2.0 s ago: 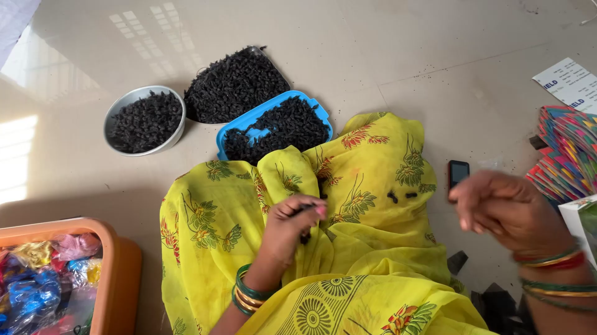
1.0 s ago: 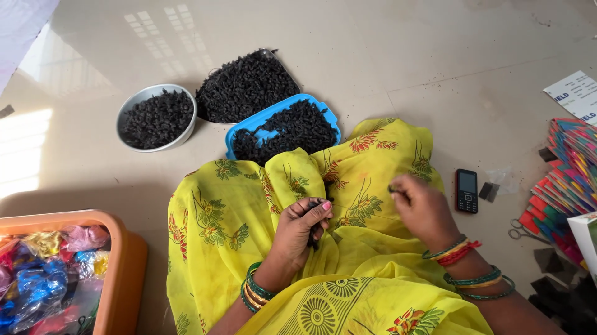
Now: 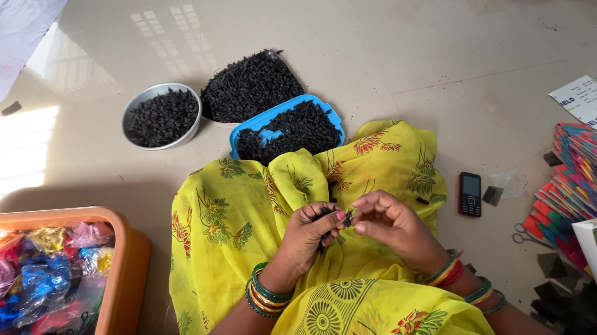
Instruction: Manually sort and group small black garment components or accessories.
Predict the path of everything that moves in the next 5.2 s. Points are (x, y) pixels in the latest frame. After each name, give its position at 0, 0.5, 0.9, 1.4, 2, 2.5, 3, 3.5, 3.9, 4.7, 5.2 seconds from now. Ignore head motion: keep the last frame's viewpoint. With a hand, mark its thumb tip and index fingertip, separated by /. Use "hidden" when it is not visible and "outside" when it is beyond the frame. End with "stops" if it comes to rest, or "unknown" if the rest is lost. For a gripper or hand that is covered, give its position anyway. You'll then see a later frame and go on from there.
bunch of black fabric pieces: (324, 226) (324, 224) (319, 225) (326, 224) (326, 222) (325, 225) (323, 229) (316, 227) (312, 226) (316, 227) (313, 218)
left hand: (340, 213)/(339, 213) (341, 216)/(341, 211) (338, 217)/(334, 213) (336, 208)/(335, 205) (339, 212)/(337, 208) (343, 222)/(343, 219) (337, 215)/(332, 211) (319, 207)/(320, 203) (315, 208)/(316, 203) (321, 210)/(322, 201) (330, 219)/(332, 214)
right hand: (360, 227)/(354, 211) (352, 221)/(352, 214) (377, 222)/(369, 217) (348, 234)/(347, 238) (352, 235)/(352, 237) (416, 190)/(405, 175) (362, 225)/(357, 169) (368, 233)/(349, 204) (421, 244)/(388, 233) (359, 240)/(327, 229) (523, 234)/(494, 218)

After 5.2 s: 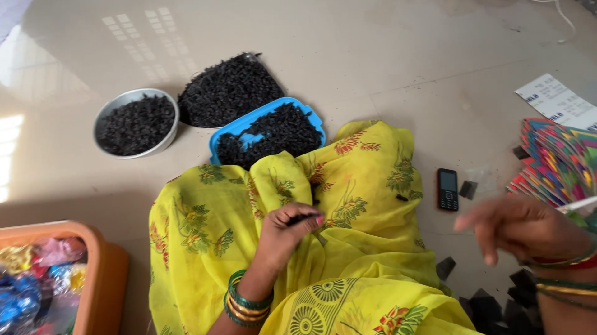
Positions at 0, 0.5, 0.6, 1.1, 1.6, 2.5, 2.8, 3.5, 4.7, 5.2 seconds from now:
bunch of black fabric pieces: (300, 221) (301, 232) (301, 234) (313, 231) (306, 227) (307, 222) (319, 236) (311, 233) (303, 232) (300, 234)
small black fabric piece: (402, 197) (402, 200) (402, 198) (326, 210) hidden hidden hidden hidden hidden hidden
left hand: (318, 220)/(319, 215) (306, 207)/(308, 209) (305, 205)/(305, 205) (325, 218)/(325, 212) (324, 217)/(323, 214) (316, 204)/(315, 202) (338, 226)/(338, 224) (321, 219)/(316, 214) (310, 211)/(304, 206) (303, 210)/(298, 201)
right hand: (501, 226)/(474, 212) (403, 206)/(403, 197) (404, 200)/(404, 193) (339, 213)/(339, 208) (358, 220)/(353, 220) (336, 231)/(335, 235) (357, 201)/(354, 203) (342, 227)/(328, 178) (391, 252)/(386, 262) (340, 238)/(312, 209)

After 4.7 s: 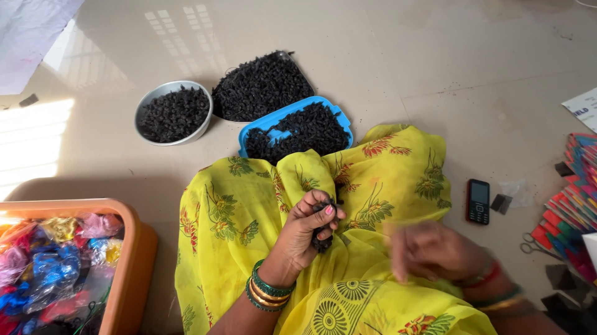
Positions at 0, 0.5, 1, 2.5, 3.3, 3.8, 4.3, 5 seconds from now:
bunch of black fabric pieces: (322, 228) (319, 230) (311, 222) (344, 247) (317, 230) (319, 230) (322, 229) (316, 206)
small black fabric piece: hidden hidden hidden (402, 191) (401, 191) (385, 179) (335, 205) hidden
left hand: (330, 208)/(324, 202) (323, 206)/(319, 197) (327, 211)/(329, 207) (355, 262)/(358, 258) (326, 202)/(324, 201) (328, 200)/(327, 199) (333, 209)/(331, 206) (334, 197)/(330, 197)
right hand: (411, 256)/(405, 265) (359, 237)/(333, 206) (469, 209)/(456, 187) (415, 193)/(400, 187) (409, 193)/(404, 183) (393, 183)/(390, 175) (345, 210)/(342, 200) (373, 197)/(370, 202)

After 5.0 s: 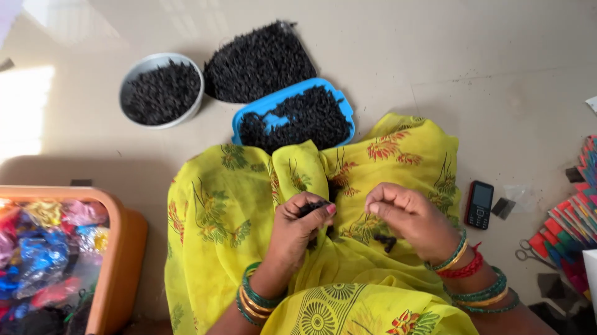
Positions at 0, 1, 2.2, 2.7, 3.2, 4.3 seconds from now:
bunch of black fabric pieces: (312, 218) (358, 215) (363, 194) (363, 199) (354, 183) (349, 187)
left hand: (331, 209)/(327, 209) (369, 210)/(369, 210) (383, 194)/(379, 190) (368, 181)/(372, 179) (359, 165)/(357, 159) (364, 175)/(366, 174)
right hand: (372, 210)/(369, 215) (379, 212)/(380, 215) (401, 212)/(396, 163) (394, 220)/(387, 179) (451, 246)/(420, 240) (512, 209)/(514, 187)

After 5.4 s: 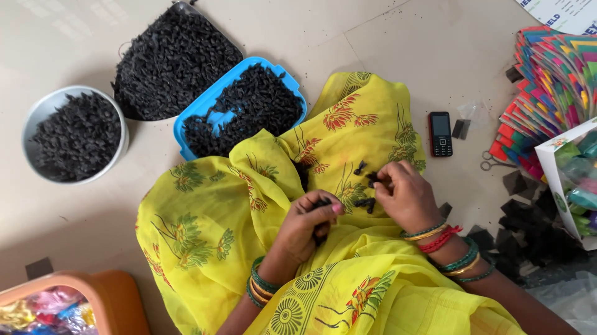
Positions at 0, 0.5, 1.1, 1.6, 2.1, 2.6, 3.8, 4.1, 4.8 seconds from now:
bunch of black fabric pieces: (320, 220) (305, 226) (308, 225) (300, 228) (306, 241) (303, 250) (298, 236) (291, 240) (294, 244)
small black fabric piece: (373, 178) (375, 169) (313, 216) hidden hidden hidden hidden hidden hidden
left hand: (336, 208)/(334, 205) (316, 204)/(314, 203) (315, 209)/(314, 206) (319, 221)/(314, 217) (318, 224)/(314, 220) (320, 240)/(317, 236) (298, 217)/(301, 210) (287, 219)/(289, 215) (295, 226)/(292, 214)
right hand: (378, 183)/(383, 175) (377, 171)/(384, 164) (326, 218)/(324, 213) (353, 209)/(349, 211) (340, 192)/(343, 194) (336, 204)/(333, 206) (350, 241)/(322, 221) (404, 194)/(385, 174) (334, 245)/(300, 246)

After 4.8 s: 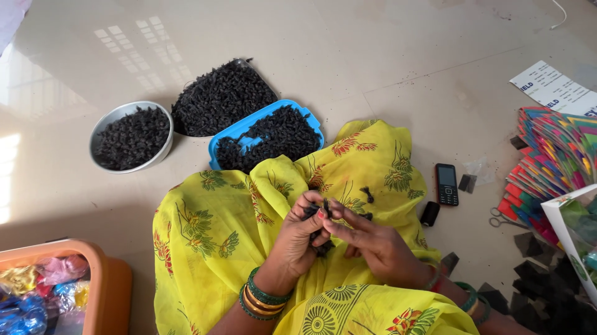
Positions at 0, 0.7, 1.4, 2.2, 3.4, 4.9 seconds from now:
small black fabric piece: (368, 195) (368, 195) (380, 171) (331, 210) hidden hidden
left hand: (322, 210)/(320, 200) (335, 217)/(334, 216) (325, 202)/(323, 202) (332, 214)/(330, 213) (335, 209)/(337, 208) (321, 209)/(324, 204)
right hand: (357, 240)/(328, 222) (457, 198)/(441, 191) (379, 182)/(383, 173) (365, 219)/(355, 186) (346, 235)/(346, 237) (391, 226)/(375, 195)

